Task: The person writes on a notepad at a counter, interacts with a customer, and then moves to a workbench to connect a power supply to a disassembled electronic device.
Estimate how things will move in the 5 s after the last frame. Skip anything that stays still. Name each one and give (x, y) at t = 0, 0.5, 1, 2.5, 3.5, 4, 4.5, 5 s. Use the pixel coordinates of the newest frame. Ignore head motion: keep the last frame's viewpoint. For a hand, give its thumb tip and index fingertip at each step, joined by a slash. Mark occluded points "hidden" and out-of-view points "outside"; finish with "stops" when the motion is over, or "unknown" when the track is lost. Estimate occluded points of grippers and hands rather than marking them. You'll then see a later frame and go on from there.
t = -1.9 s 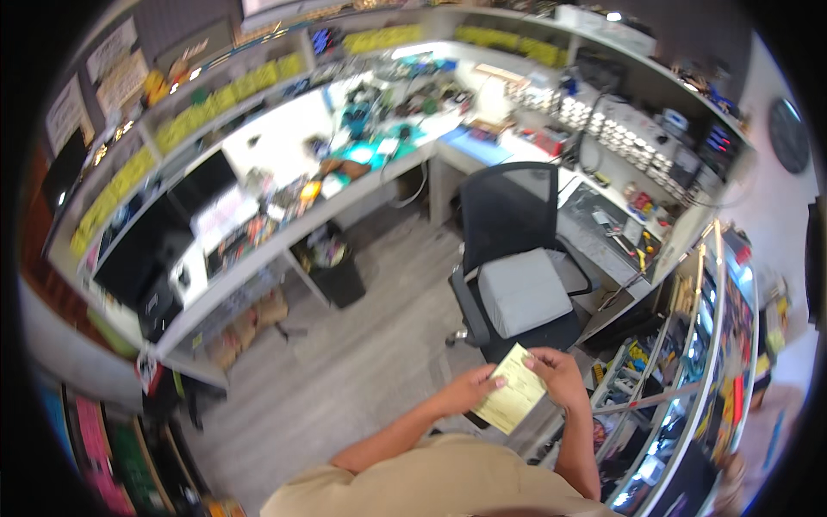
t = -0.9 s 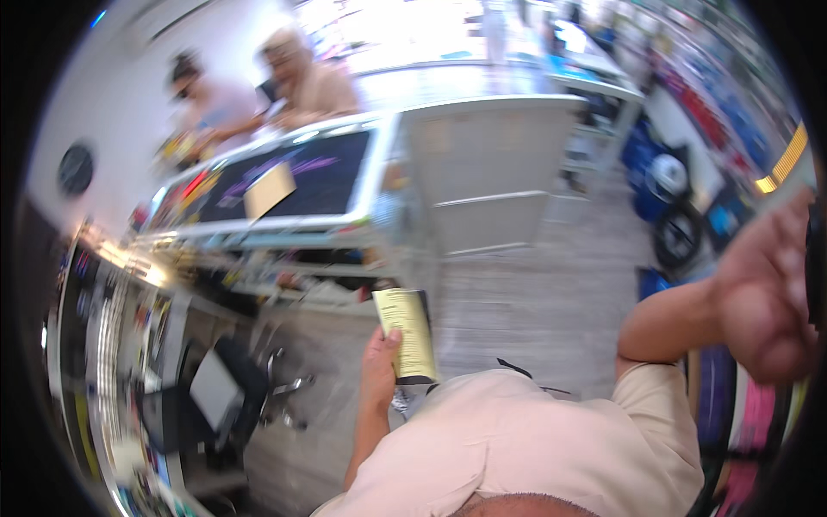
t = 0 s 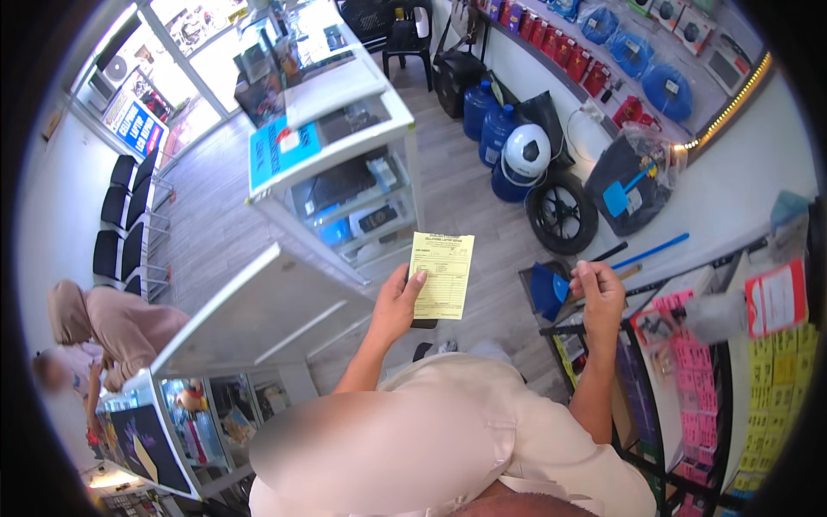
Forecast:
yellow paper slip with black phone: (439, 277) (452, 161) (405, 98) (413, 122) (506, 341) (492, 500) outside outside
left hand: (422, 274)/(427, 270) (444, 141)/(444, 147) (397, 81)/(400, 86) (422, 106)/(419, 116) (533, 352)/(517, 357) outside/(494, 515) outside outside
right hand: (581, 266)/(575, 271) (497, 76)/(495, 79) (372, 47)/(369, 47) (350, 72)/(351, 74) (494, 371)/(491, 428) outside outside outside

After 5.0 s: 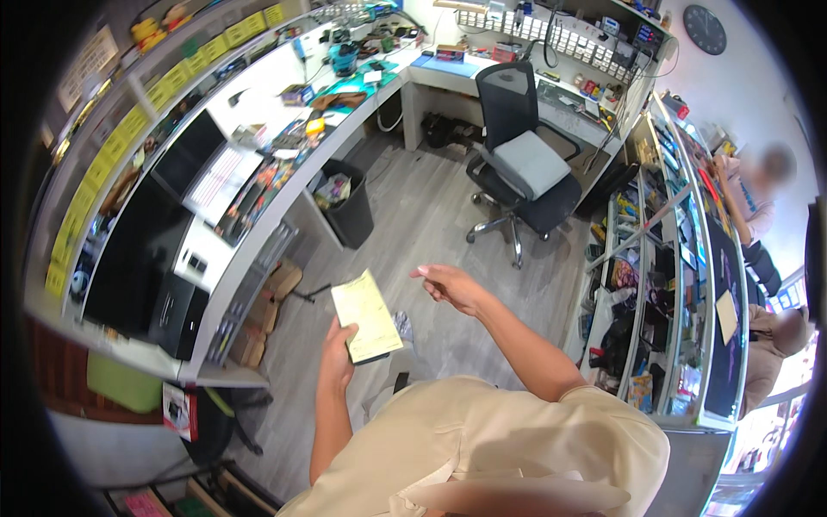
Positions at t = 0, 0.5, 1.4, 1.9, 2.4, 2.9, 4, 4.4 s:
yellow paper slip with black phone: (366, 317) (395, 125) (466, 83) (473, 68) stops
teal smartphone: hidden hidden hidden (706, 205) (706, 205) (717, 205) (594, 108) (593, 104)
left hand: (355, 325)/(357, 308) (385, 121)/(391, 118) (459, 78)/(456, 77) (564, 59)/(572, 62) (710, 202)/(713, 206) (709, 199)/(718, 202) (577, 93)/(593, 97) (579, 89)/(594, 92)
right hand: (422, 271)/(412, 278) (516, 170)/(508, 176) (516, 162)/(510, 166) (577, 206)/(573, 213) (599, 251)/(593, 254) (689, 223)/(691, 226) (632, 103)/(632, 104) (633, 100)/(629, 101)

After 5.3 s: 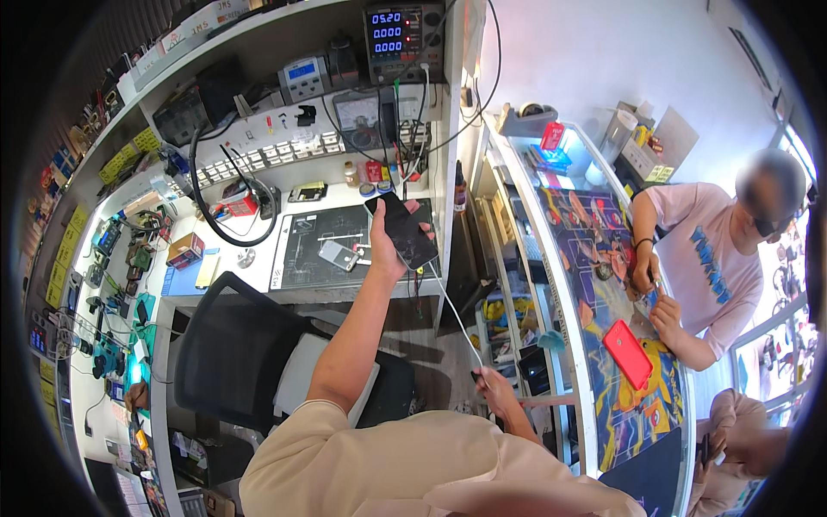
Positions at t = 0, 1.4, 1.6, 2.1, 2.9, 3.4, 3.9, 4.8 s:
teal smartphone: (402, 230) (382, 306) (395, 287) (399, 285) (371, 280) (368, 287) (374, 288) (375, 292)
white charging cable: (460, 323) (452, 293) (458, 299) (459, 301) (434, 323) (426, 328) (431, 330) (429, 340)
left hand: (378, 201)/(413, 204) (343, 285)/(383, 274) (354, 263)/(400, 250) (345, 258)/(404, 241) (313, 269)/(372, 238) (315, 276)/(365, 249) (321, 277)/(374, 250) (318, 280)/(379, 247)
right hand: (483, 369)/(475, 372) (461, 311)/(450, 312) (437, 327)/(432, 327) (446, 330)/(446, 333) (426, 332)/(427, 333) (432, 337)/(431, 331) (434, 339)/(434, 332) (435, 348)/(434, 339)

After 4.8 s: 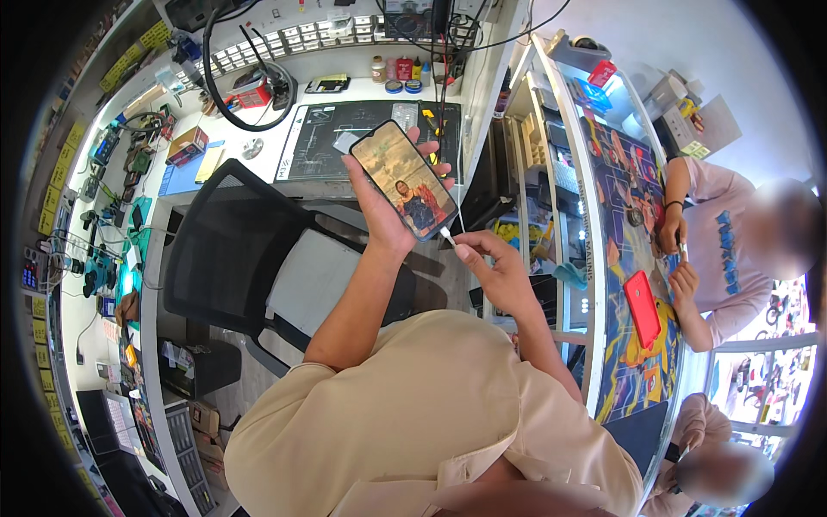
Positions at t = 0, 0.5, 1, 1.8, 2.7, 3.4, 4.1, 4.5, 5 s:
teal smartphone: (403, 180) (403, 185) (410, 184) (410, 168) (475, 166) (502, 167) (475, 167) (469, 168) (463, 163)
white charging cable: (454, 243) (452, 249) (456, 252) (435, 260) (476, 243) (505, 244) (487, 244) (482, 241) (483, 247)
left hand: (340, 159)/(414, 132) (338, 165)/(417, 136) (347, 159)/(429, 136) (369, 122)/(446, 132) (436, 111)/(517, 136) (461, 112)/(544, 136) (425, 115)/(514, 130) (416, 118)/(504, 129) (412, 116)/(497, 126)
right hand: (459, 252)/(457, 243) (459, 257)/(456, 247) (462, 259)/(459, 248) (468, 261)/(465, 250) (487, 255)/(490, 237) (502, 248)/(499, 236) (484, 250)/(485, 236) (480, 250)/(482, 234) (519, 218)/(526, 202)

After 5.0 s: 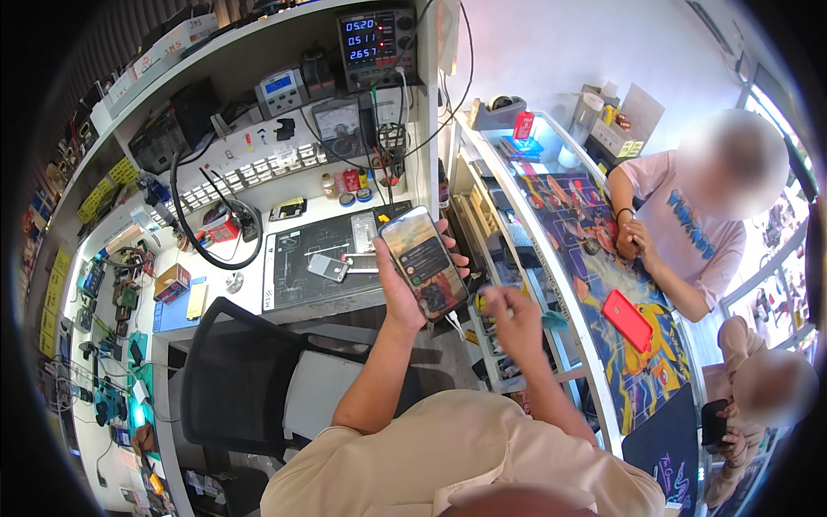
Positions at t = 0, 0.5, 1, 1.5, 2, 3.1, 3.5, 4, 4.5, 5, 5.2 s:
teal smartphone: (424, 264) (420, 266) (443, 289) (465, 303) (394, 317) (680, 443) (732, 402) stops
white charging cable: (460, 332) (460, 333) (463, 339) (492, 353) (484, 350) hidden hidden hidden hidden hidden hidden
tan-covered notepad: hidden hidden outside outside outside outside outside outside (640, 419) (648, 423) (648, 423)
pen: hidden hidden (653, 487) (653, 487) (653, 487) (652, 479) outside outside (668, 485) (658, 462) (656, 463)
left hand: (368, 239)/(442, 224) (358, 244)/(428, 222) (385, 253)/(448, 240) (413, 268)/(466, 249) (334, 289)/(395, 264) (689, 441)/(688, 430) outside/(677, 493) outside/(686, 506) (667, 405)/(667, 396) (669, 355)/(673, 341) (654, 357)/(659, 345)
right hand: (485, 296)/(487, 279) (465, 246)/(465, 205) (467, 346)/(459, 356) (494, 361)/(481, 372) (461, 388)/(451, 380) (646, 493)/(651, 490) outside outside (663, 492)/(665, 487) (656, 472)/(663, 463) (655, 473)/(661, 463)

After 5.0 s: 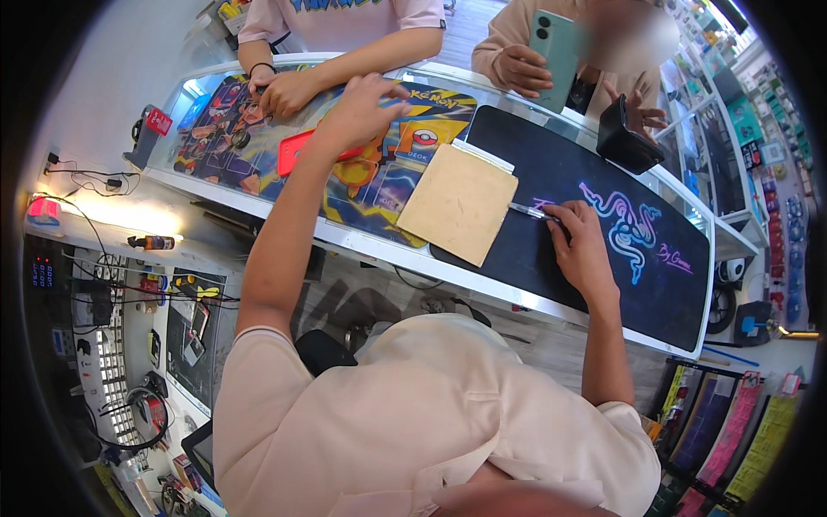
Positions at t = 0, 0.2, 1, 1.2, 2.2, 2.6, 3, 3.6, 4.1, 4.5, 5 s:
pen: (539, 215) (536, 219) (528, 214) (524, 216) (521, 215) (522, 216) (526, 218) (528, 215) hidden hidden hidden
left hand: (413, 114)/(411, 96) (407, 130)/(406, 113) (422, 138)/(420, 131) (416, 132)/(410, 128) (391, 116)/(385, 118) (384, 105)/(381, 106) (391, 107)/(388, 109) (340, 141)/(354, 138) (229, 414)/(233, 401) outside outside
right hand: (553, 225)/(551, 208) (551, 228)/(549, 211) (537, 228)/(538, 213) (527, 225)/(531, 209) (534, 219)/(535, 203) (536, 221)/(538, 206) (539, 223)/(540, 207) (549, 208)/(551, 194) (445, 430)/(443, 417) (399, 479)/(392, 470) (390, 510)/(386, 501)

